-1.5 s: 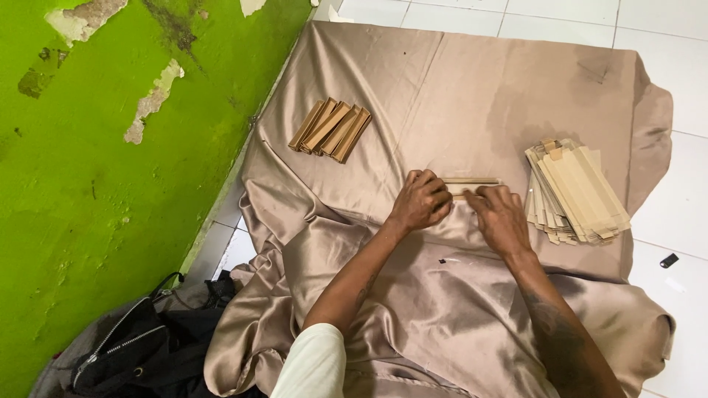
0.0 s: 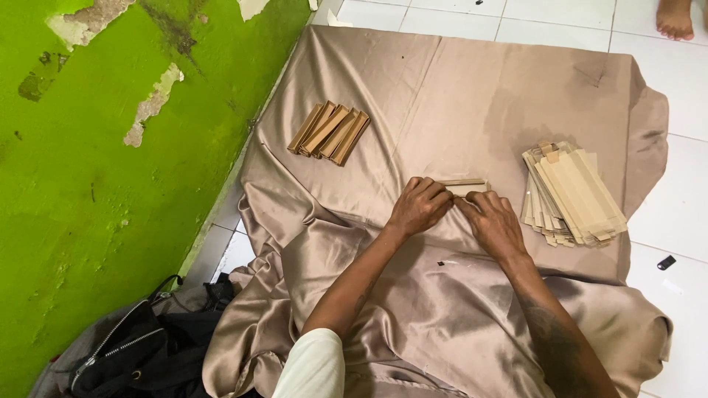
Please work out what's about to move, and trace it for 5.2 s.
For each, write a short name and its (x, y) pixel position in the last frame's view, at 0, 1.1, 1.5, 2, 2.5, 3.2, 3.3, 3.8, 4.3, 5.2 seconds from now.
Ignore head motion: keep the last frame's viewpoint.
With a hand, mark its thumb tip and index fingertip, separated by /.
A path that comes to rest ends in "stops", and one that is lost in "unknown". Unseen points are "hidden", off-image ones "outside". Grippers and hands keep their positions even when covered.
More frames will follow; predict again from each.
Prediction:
left hand: (452, 198)/(447, 198) (444, 201)/(440, 199) (445, 194)/(440, 194) (444, 192)/(439, 193) (444, 197)/(448, 194) (444, 196)/(447, 197) (443, 196)/(447, 198) (442, 199)/(443, 198) (434, 200)/(440, 199) (447, 210)/(448, 197)
right hand: (468, 212)/(458, 204) (480, 203)/(478, 191) (487, 203)/(477, 195) (479, 205)/(466, 199) (474, 209)/(462, 196) (467, 209)/(460, 189) (467, 212)/(458, 193) (457, 216)/(463, 191) (466, 213)/(472, 192) (466, 216)/(471, 198)

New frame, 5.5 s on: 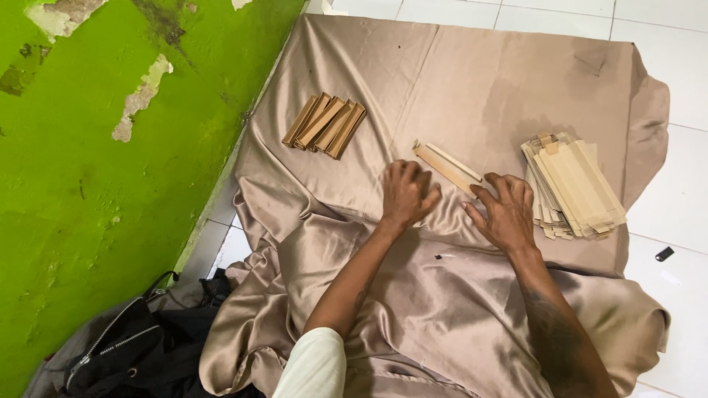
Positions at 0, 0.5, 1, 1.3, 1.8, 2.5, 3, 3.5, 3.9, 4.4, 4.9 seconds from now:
tan cardboard box blank: (448, 168) (464, 184) (456, 195) (461, 191) (459, 188) (460, 191) (460, 196) (464, 191) (466, 190) (462, 190) (455, 196)
left hand: (436, 188)/(426, 179) (446, 201)/(448, 185) (434, 198)/(449, 188) (448, 200)/(447, 194) (441, 188)/(440, 188) (436, 195)/(443, 191) (444, 197)/(429, 198) (440, 202)/(431, 200) (438, 204)/(439, 199) (441, 212)/(461, 189) (454, 229)/(444, 200)
right hand: (465, 206)/(473, 190) (458, 218)/(465, 195) (475, 202)/(473, 193) (477, 197)/(476, 194) (482, 199)/(475, 195) (480, 200)/(480, 195) (470, 199)/(488, 203) (478, 207)/(469, 197) (455, 212)/(461, 196) (463, 217)/(460, 198) (468, 208)/(464, 199)

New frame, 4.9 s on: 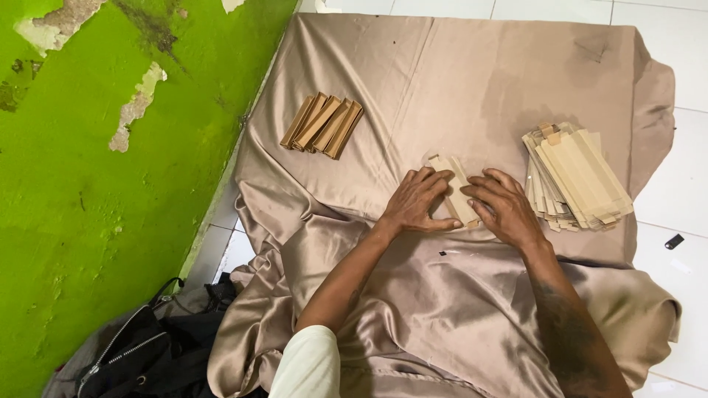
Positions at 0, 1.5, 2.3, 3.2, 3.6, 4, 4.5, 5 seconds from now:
tan cardboard box blank: (456, 192) (453, 195) (459, 203) (457, 211) (456, 214) (455, 213) (442, 181) (448, 181)
left hand: (456, 226)/(445, 196) (455, 226)/(453, 177) (456, 238)/(457, 175) (454, 211)/(449, 168) (450, 212)/(452, 182) (450, 214)/(446, 187) (435, 177)/(426, 157) (456, 211)/(445, 163)
right hand: (470, 203)/(466, 195) (462, 228)/(456, 202) (457, 208)/(472, 180) (463, 217)/(456, 206) (458, 216)/(460, 190) (456, 217)/(455, 189) (467, 234)/(458, 200) (461, 206)/(465, 201)

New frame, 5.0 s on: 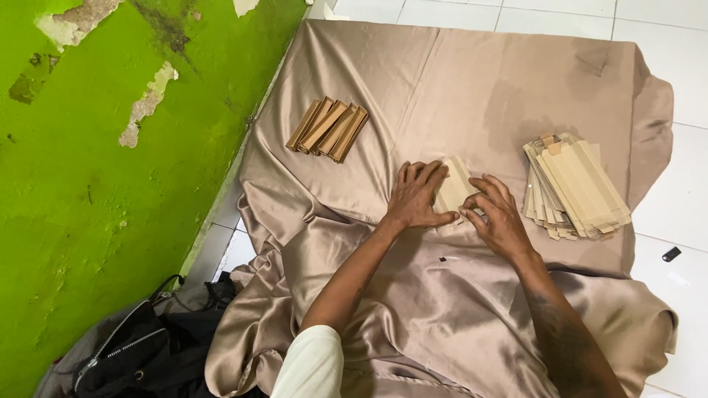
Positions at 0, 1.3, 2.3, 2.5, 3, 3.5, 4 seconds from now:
left hand: (456, 217)/(447, 170) (413, 182)/(416, 168) (421, 182)/(422, 170) (422, 182)/(423, 172) (421, 183)/(426, 176) (427, 193)/(427, 174) (432, 191)/(428, 174)
right hand: (461, 213)/(466, 208) (493, 200)/(495, 195) (496, 199)/(499, 179) (495, 199)/(498, 184) (502, 201)/(496, 188) (498, 199)/(495, 186) (492, 201)/(489, 187)

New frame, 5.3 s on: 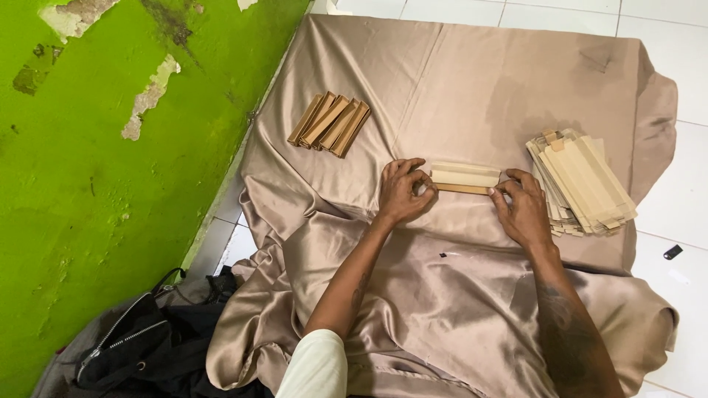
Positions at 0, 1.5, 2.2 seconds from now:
left hand: (432, 191)/(428, 188) (437, 198)/(447, 192) (433, 191)/(431, 179)
right hand: (491, 191)/(495, 193) (453, 212)/(461, 195) (472, 200)/(483, 192)

